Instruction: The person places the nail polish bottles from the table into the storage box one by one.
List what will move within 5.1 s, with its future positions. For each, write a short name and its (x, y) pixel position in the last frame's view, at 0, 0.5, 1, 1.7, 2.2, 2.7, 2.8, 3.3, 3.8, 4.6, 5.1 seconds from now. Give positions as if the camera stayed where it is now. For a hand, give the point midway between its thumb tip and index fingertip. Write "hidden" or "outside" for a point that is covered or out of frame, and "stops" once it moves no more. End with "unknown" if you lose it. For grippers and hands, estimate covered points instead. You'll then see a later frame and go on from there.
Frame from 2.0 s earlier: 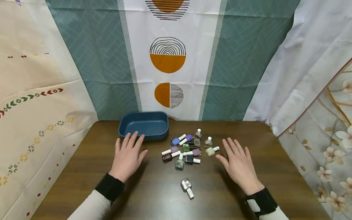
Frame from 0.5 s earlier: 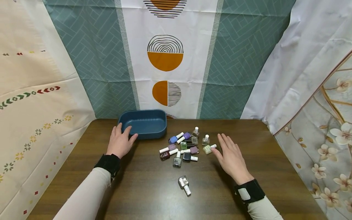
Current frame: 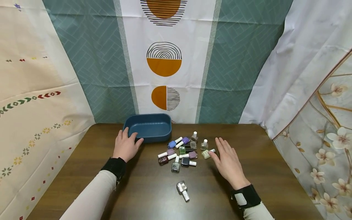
blue plastic storage box: (147, 128) (156, 127) (164, 127) (172, 131) (173, 132) stops
left hand: (137, 137) (146, 137) (154, 137) (161, 141) (164, 142) (164, 142) (164, 142) (163, 142) (161, 143) (175, 171) (182, 187)
right hand: (212, 146) (212, 144) (212, 144) (201, 143) (183, 142) stops

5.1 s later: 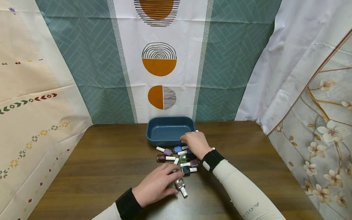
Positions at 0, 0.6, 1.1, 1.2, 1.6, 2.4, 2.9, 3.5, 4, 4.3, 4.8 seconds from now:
clear glitter nail polish bottle with white cap: (181, 187) (181, 187) (180, 190) (180, 190) (180, 191) (175, 172) (169, 153) (164, 137) (164, 132) stops
left hand: (180, 184) (181, 190) (181, 190) (180, 191) (178, 192) (173, 172) (168, 154) (162, 139) (162, 135) stops

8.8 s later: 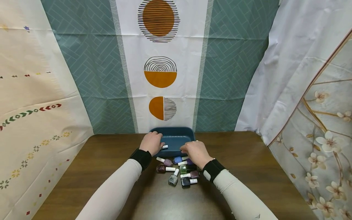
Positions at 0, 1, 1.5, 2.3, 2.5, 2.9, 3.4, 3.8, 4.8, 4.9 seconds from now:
left hand: (161, 141) (166, 146) (169, 153) (169, 165) (168, 167) (168, 170) (165, 173) stops

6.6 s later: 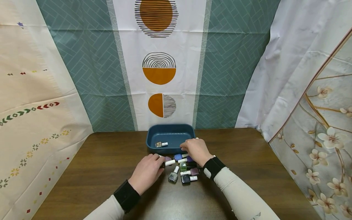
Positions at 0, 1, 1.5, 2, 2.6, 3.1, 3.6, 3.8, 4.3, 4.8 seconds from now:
dark red nail polish bottle with white cap: (166, 164) (165, 147) (165, 141) (164, 137) stops
left hand: (163, 166) (162, 150) (162, 143) (161, 139) (161, 138) (160, 137) (159, 137) (159, 136) (158, 137) (158, 140)

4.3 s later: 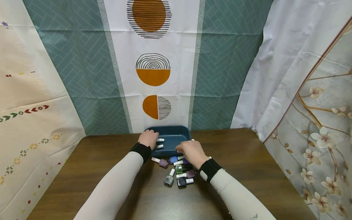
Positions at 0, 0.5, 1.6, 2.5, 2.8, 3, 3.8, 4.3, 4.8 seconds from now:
left hand: (153, 140) (154, 142) (153, 139) (157, 134) (158, 133) (159, 134) (161, 140) (160, 145) (160, 152)

